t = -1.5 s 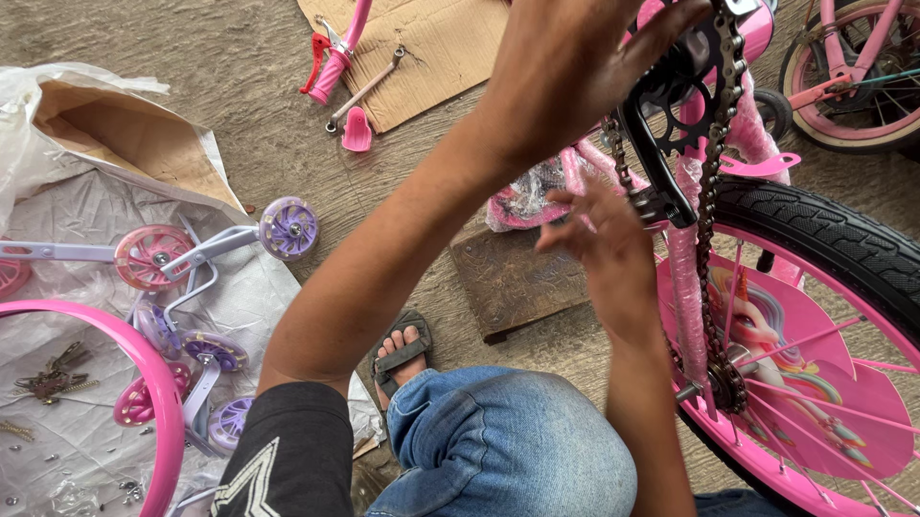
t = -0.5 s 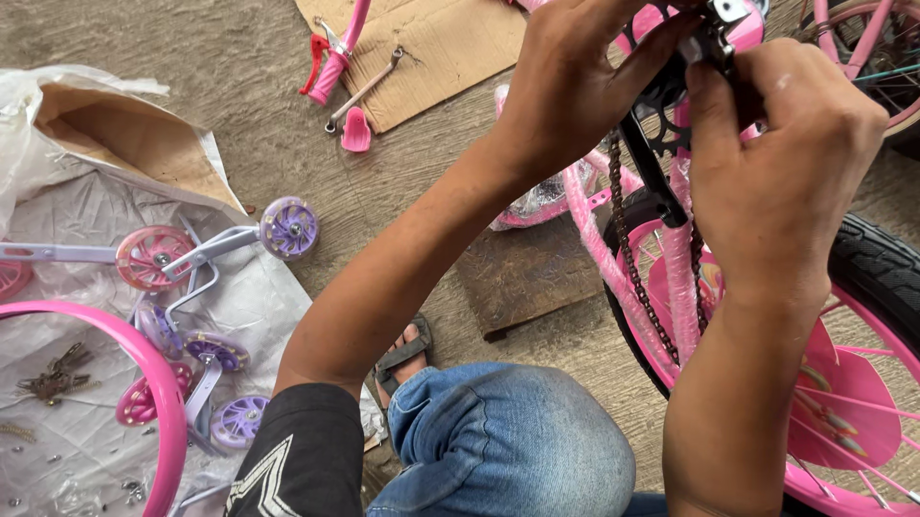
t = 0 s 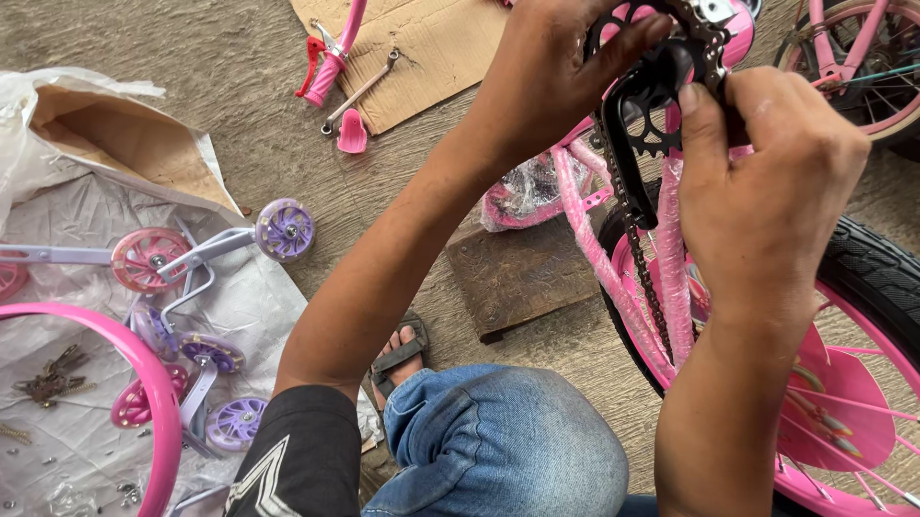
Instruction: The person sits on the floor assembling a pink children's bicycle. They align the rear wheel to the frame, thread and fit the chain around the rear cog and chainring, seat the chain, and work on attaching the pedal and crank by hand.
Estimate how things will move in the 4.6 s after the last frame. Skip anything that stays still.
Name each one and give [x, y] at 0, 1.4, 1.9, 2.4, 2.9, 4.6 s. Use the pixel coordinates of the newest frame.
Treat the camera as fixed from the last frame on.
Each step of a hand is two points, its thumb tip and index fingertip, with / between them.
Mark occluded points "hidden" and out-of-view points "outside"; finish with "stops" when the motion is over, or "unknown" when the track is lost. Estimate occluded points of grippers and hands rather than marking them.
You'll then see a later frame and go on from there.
metal bicycle chain: [632, 230] [698, 177] [692, 196] [687, 229] [609, 217] [622, 249]
black chainring with crank arm: [654, 79] [646, 70] [641, 75] [647, 77] [648, 74] [652, 152]
left hand: [658, 26]/outside [595, 92]/[613, 79] [584, 72]/[600, 49] [588, 33]/[593, 19] [587, 44]/[603, 17] [599, 327]/[602, 317]
right hand: [697, 105]/[716, 121] [743, 64]/[759, 78] [740, 108]/[746, 116] [687, 135]/[724, 153] [696, 137]/[732, 149] [735, 145]/[746, 166]

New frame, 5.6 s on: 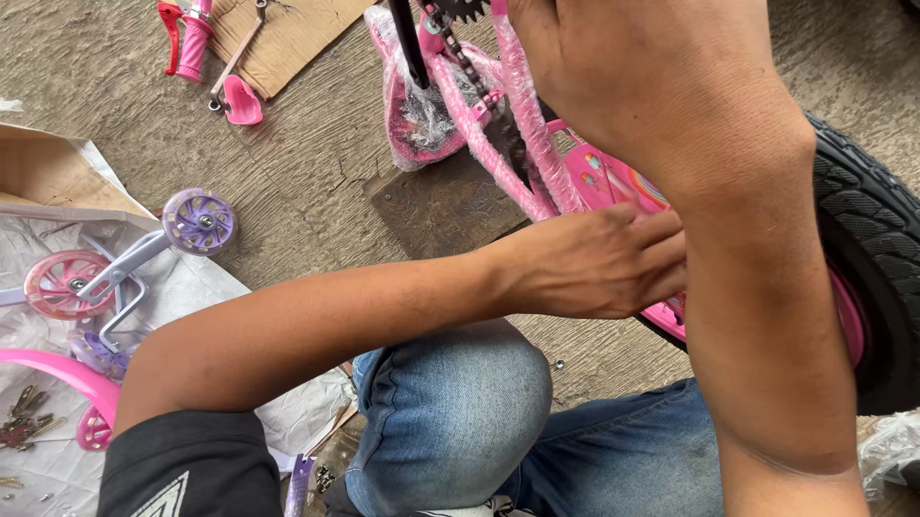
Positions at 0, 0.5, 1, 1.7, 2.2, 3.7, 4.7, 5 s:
metal bicycle chain: [496, 122] [511, 132] [591, 192] [559, 149] [545, 172] outside outside outside
left hand: [644, 279]/[664, 248] [660, 254]/[660, 224] [596, 141]/[528, 110] [561, 108]/[537, 103] [537, 134]/[533, 108] [556, 77]/[564, 52] [568, 96]/[563, 90] [600, 53]/[596, 41]

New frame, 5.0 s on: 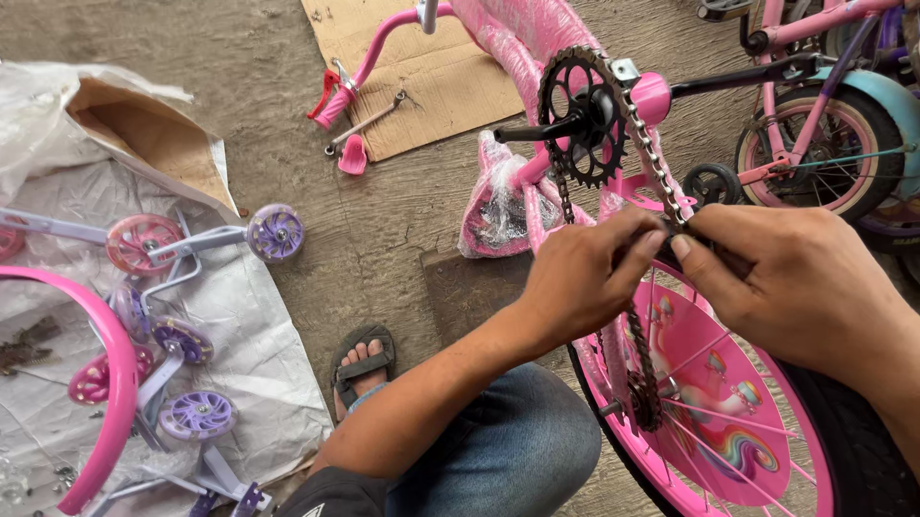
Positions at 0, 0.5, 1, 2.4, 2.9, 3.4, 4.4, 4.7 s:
metal bicycle chain: [664, 190] [689, 238] [698, 249] [700, 251] [676, 248] [657, 236] [650, 226] [650, 226]
black chainring with crank arm: [582, 119] [582, 119] [582, 119] [582, 119] [582, 119] [607, 120] [609, 133] [589, 147]
left hand: [657, 241]/[654, 231] [683, 223]/[680, 219] [662, 233]/[660, 233] [557, 181]/[588, 188] [560, 182]/[555, 198] [660, 145]/[621, 61] [643, 126]/[627, 100] [638, 105]/[589, 108]
right hand: [680, 249]/[706, 251] [690, 240]/[689, 237] [717, 254]/[720, 273] [706, 269]/[711, 298] [680, 273]/[691, 300] [653, 260]/[651, 270] [642, 244]/[649, 264] [645, 246]/[647, 263]

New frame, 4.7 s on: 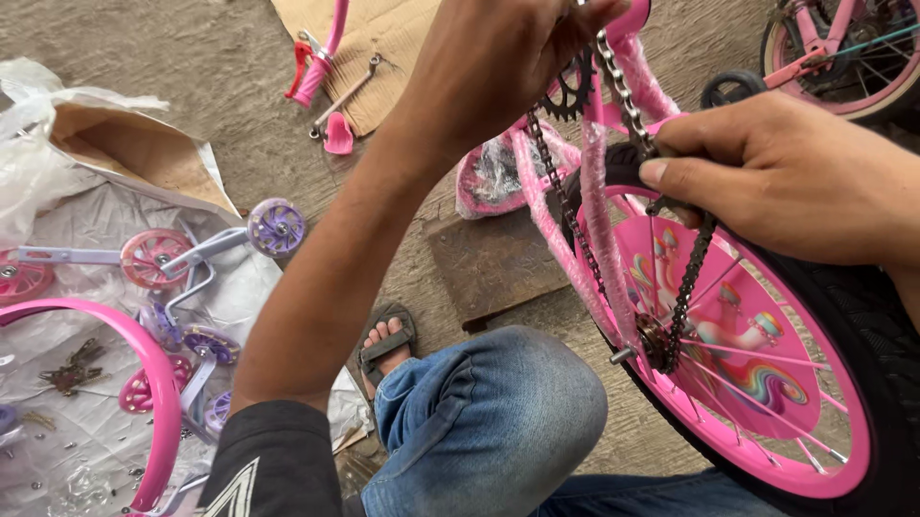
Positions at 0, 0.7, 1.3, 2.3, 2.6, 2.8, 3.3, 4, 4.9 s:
metal bicycle chain: [647, 151] [678, 154] [714, 256] [700, 199] [711, 187] [712, 181] [681, 166] [670, 171] [688, 216]
left hand: [614, 8]/[560, 24] [538, 179]/[537, 162] [730, 221]/[710, 213] [696, 131]/[701, 110] [703, 116]/[699, 95] [700, 113]/[696, 93] [684, 119]/[686, 94] [666, 123]/[671, 101] [651, 107]/[699, 67]
right hand: [643, 174]/[650, 193] [673, 171]/[670, 189] [728, 119]/[711, 156] [759, 111]/[764, 115] [764, 106]/[758, 119] [763, 107]/[767, 129] [696, 119]/[698, 107] [699, 119]/[683, 129] [704, 145]/[694, 144]

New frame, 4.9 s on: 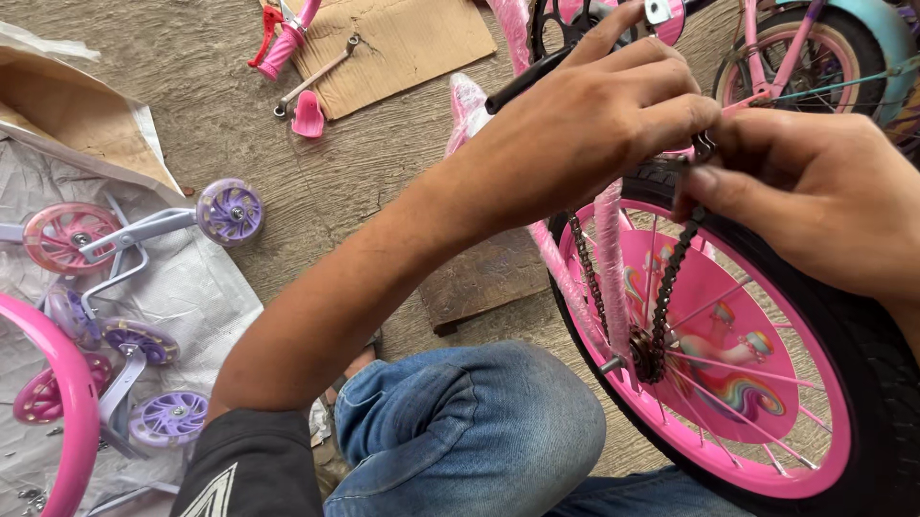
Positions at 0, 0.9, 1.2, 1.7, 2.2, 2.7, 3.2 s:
metal bicycle chain: [683, 241] [703, 255] [673, 275] [625, 201] [607, 199] [612, 208] [614, 187]
left hand: [664, 137]/[714, 106] [694, 154]/[712, 115] [667, 171]/[679, 147] [600, 156]/[649, 135] [572, 158]/[612, 139] [567, 97]/[611, 83] [601, 131]/[667, 111]
right hand: [700, 177]/[687, 174] [723, 198]/[748, 164] [712, 252]/[735, 214] [618, 220]/[643, 202] [600, 205]/[623, 200] [594, 205]/[619, 195] [606, 204]/[633, 198]

